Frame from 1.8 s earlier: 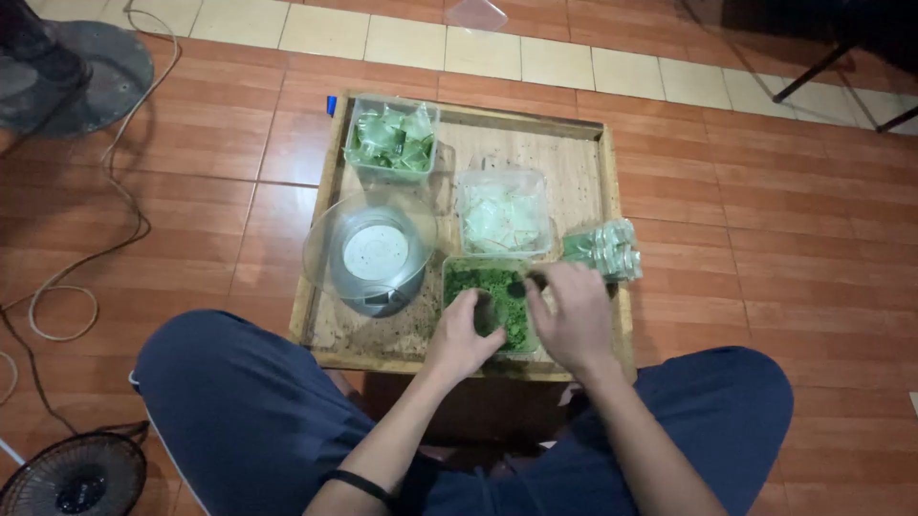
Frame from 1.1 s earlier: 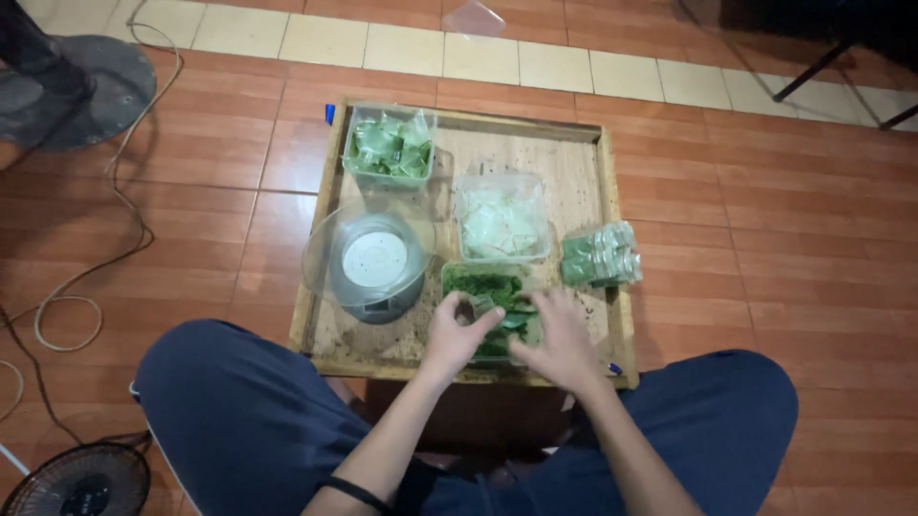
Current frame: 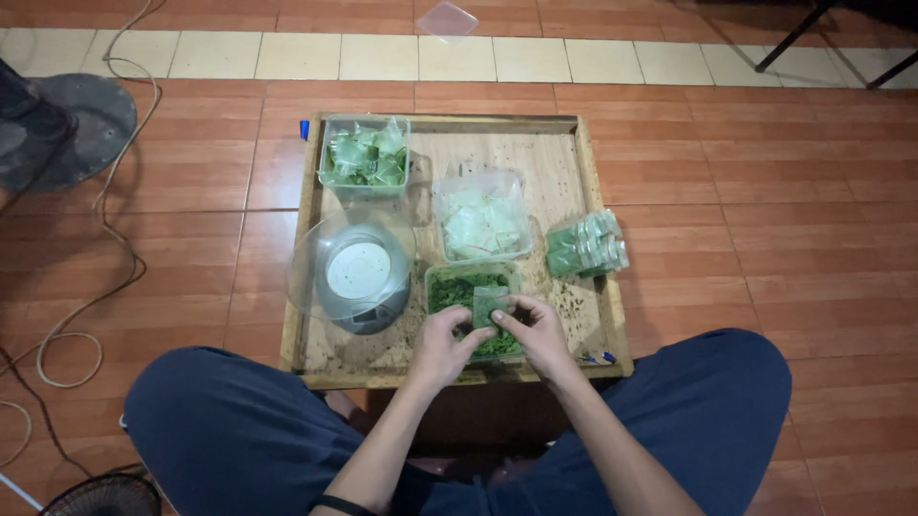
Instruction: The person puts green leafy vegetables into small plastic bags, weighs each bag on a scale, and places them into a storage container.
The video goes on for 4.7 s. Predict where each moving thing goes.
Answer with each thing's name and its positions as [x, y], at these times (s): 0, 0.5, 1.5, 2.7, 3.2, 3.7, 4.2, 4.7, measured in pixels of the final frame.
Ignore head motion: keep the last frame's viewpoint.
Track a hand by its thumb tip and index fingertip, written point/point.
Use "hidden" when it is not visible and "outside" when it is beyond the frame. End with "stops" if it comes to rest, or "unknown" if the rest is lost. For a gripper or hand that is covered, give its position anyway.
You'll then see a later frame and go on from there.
small clear plastic bag of greens: [491, 305] [491, 312] [487, 310] [483, 312] [585, 242] [565, 228] [575, 229] [575, 229]
left hand: [492, 335]/[470, 342] [493, 339]/[471, 338] [488, 324]/[480, 319] [487, 323]/[481, 315] [473, 311]/[475, 313] [461, 327]/[466, 313] stops
right hand: [489, 316]/[495, 309] [491, 316]/[492, 305] [492, 318]/[497, 303] [493, 318]/[493, 306] [569, 243]/[572, 236] [573, 233]/[576, 231] [501, 229]/[504, 228] [504, 236]/[501, 231]

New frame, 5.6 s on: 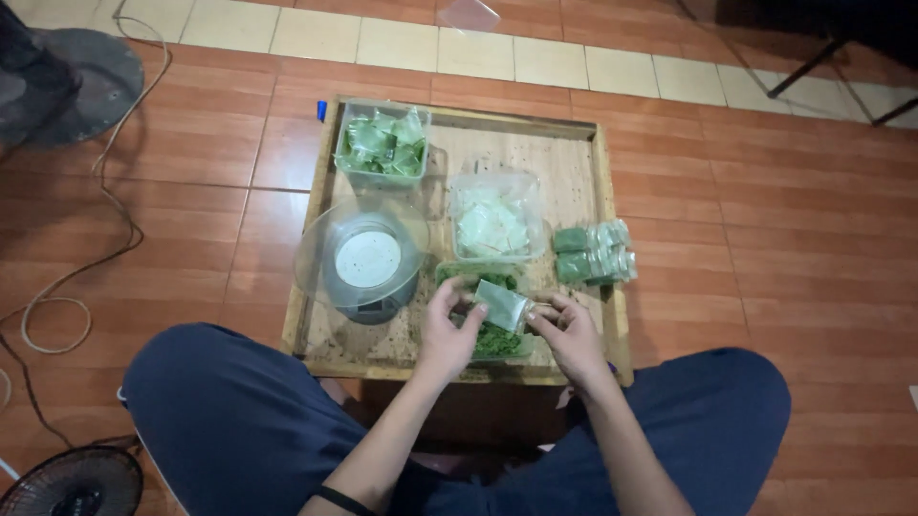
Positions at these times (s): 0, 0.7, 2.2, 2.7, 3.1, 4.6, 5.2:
left hand: [485, 309]/[468, 282] [493, 312]/[476, 280] [504, 322]/[497, 333] [506, 321]/[501, 334] [506, 322]/[499, 334] [513, 344]/[508, 296] [503, 338]/[496, 299]
right hand: [529, 319]/[527, 303] [523, 320]/[526, 298] [508, 322]/[513, 295] [508, 320]/[513, 301] [518, 327]/[519, 297] [516, 322]/[519, 311] [510, 317]/[514, 308]

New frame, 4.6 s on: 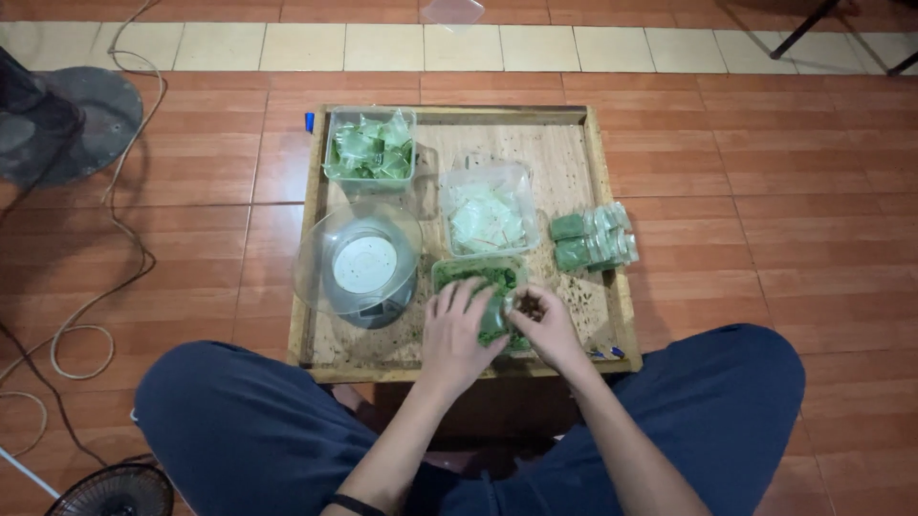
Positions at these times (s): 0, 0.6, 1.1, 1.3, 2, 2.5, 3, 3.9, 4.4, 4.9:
small clear plastic bag of greens: [496, 311] [490, 312] [500, 303] [505, 306] [469, 296] [447, 287] [433, 294] [455, 308] [472, 313] [470, 304]
green plastic spoon: hidden hidden hidden hidden [504, 310] [501, 288] [476, 310] [517, 289] [498, 294] [514, 283]
left hand: [502, 337]/[493, 290] [495, 331]/[484, 293] [484, 314]/[486, 290] [486, 306]/[472, 286] [483, 296]/[470, 292] [432, 264]/[461, 269] [417, 264]/[434, 268] [473, 318]/[445, 268] [487, 336]/[472, 280] [480, 324]/[460, 283]
right hand: [507, 314]/[509, 302] [499, 310]/[502, 301] [517, 305]/[518, 305] [515, 311]/[516, 306] [519, 292]/[531, 303] [512, 299]/[515, 296] [478, 324]/[487, 323] [525, 290]/[527, 287] [494, 303]/[497, 297] [522, 274]/[524, 266]

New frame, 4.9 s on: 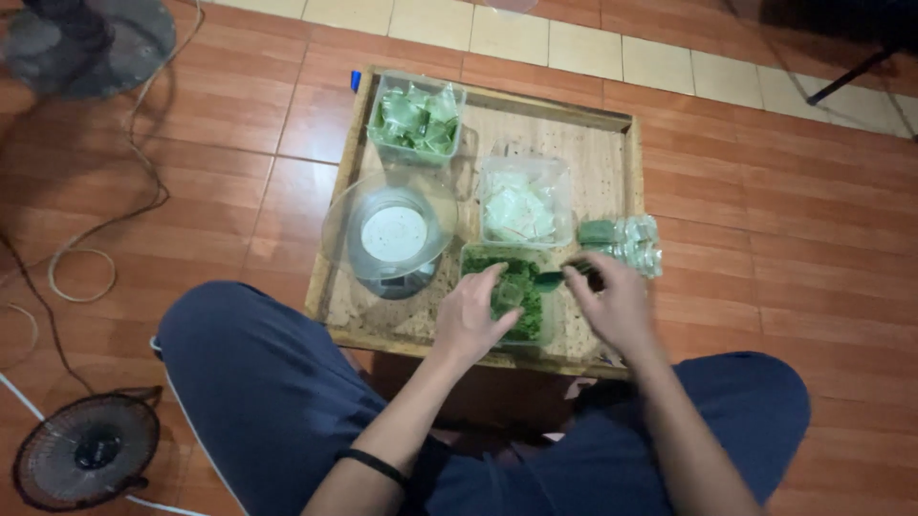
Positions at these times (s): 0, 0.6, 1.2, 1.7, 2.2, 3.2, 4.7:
small clear plastic bag of greens: [506, 292] [500, 285] [490, 286] [502, 295] [506, 300] [507, 303] [529, 304]
green plastic spoon: [556, 278] [529, 310] [525, 306] [558, 282] [533, 281] [527, 283] hidden
left hand: [514, 314]/[499, 269] [519, 285]/[493, 268] [501, 274]/[488, 265] [520, 309]/[499, 279] [518, 319]/[504, 280] [518, 319]/[505, 273] [518, 316]/[528, 301]
right hand: [567, 271]/[568, 264] [529, 317]/[527, 313] [526, 312]/[524, 309] [579, 283]/[571, 278] [536, 284]/[532, 275] [529, 286]/[528, 278] [541, 321]/[534, 282]

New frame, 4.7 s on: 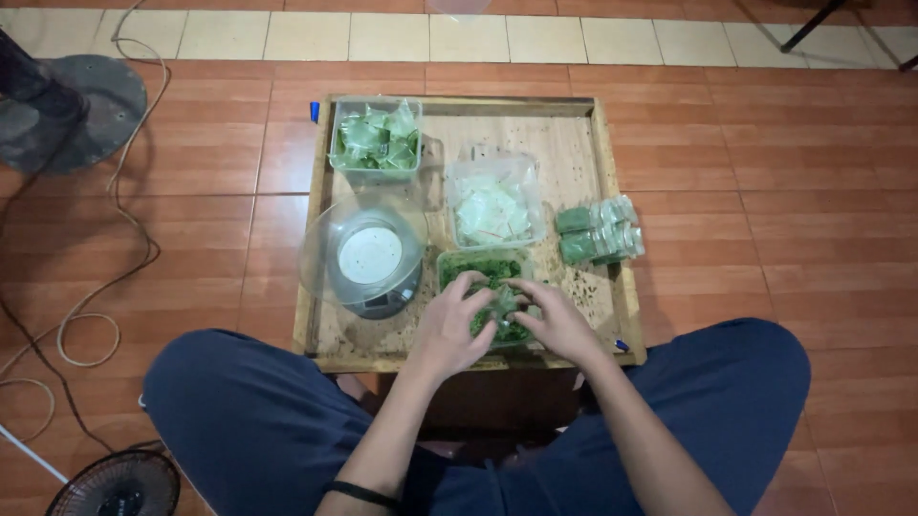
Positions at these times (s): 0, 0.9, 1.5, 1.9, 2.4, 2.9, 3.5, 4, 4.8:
small clear plastic bag of greens: [501, 304] [505, 282] [506, 278] [499, 274] [511, 275] [506, 283] [519, 281] [521, 282] [508, 293]
left hand: [490, 319]/[498, 302] [513, 314]/[500, 316] [512, 308]/[495, 318] [510, 303]/[510, 295] [506, 302]/[501, 296] [503, 301]/[497, 296] [499, 299]/[497, 292] [481, 302]/[478, 294] [504, 305]/[496, 294]
right hand: [517, 318]/[505, 281] [511, 305]/[520, 277] [510, 295]/[520, 294] [513, 295]/[535, 321] [509, 296]/[539, 315] [512, 305]/[533, 312] [522, 293]/[509, 288] [524, 291]/[522, 283] [512, 297]/[512, 287]

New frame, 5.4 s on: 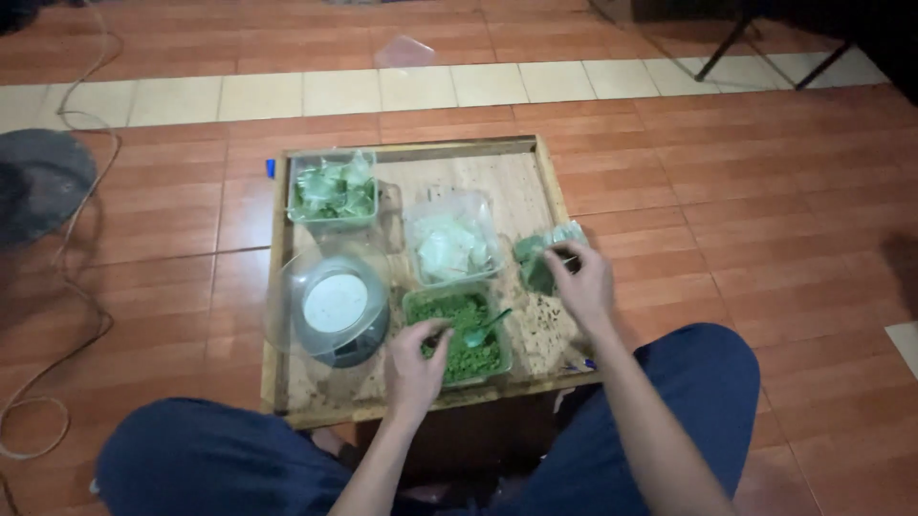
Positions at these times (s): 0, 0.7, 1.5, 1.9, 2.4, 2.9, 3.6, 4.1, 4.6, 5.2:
left hand: [450, 333]/[449, 328] [453, 335]/[436, 357] [437, 282]/[438, 260] [460, 256]/[462, 241] [450, 246]/[465, 230] [501, 299]/[485, 245] [446, 295]/[434, 234] [460, 316]/[465, 263] [423, 337]/[443, 292] [444, 325]/[439, 319]
right hand: [547, 257]/[548, 253] [544, 250]/[541, 263] [444, 294]/[450, 240] [493, 277]/[477, 257] [511, 229]/[512, 214] [531, 240]/[472, 250] [536, 224]/[511, 200] [484, 322]/[482, 251] [473, 337]/[455, 299] [478, 309]/[478, 301]

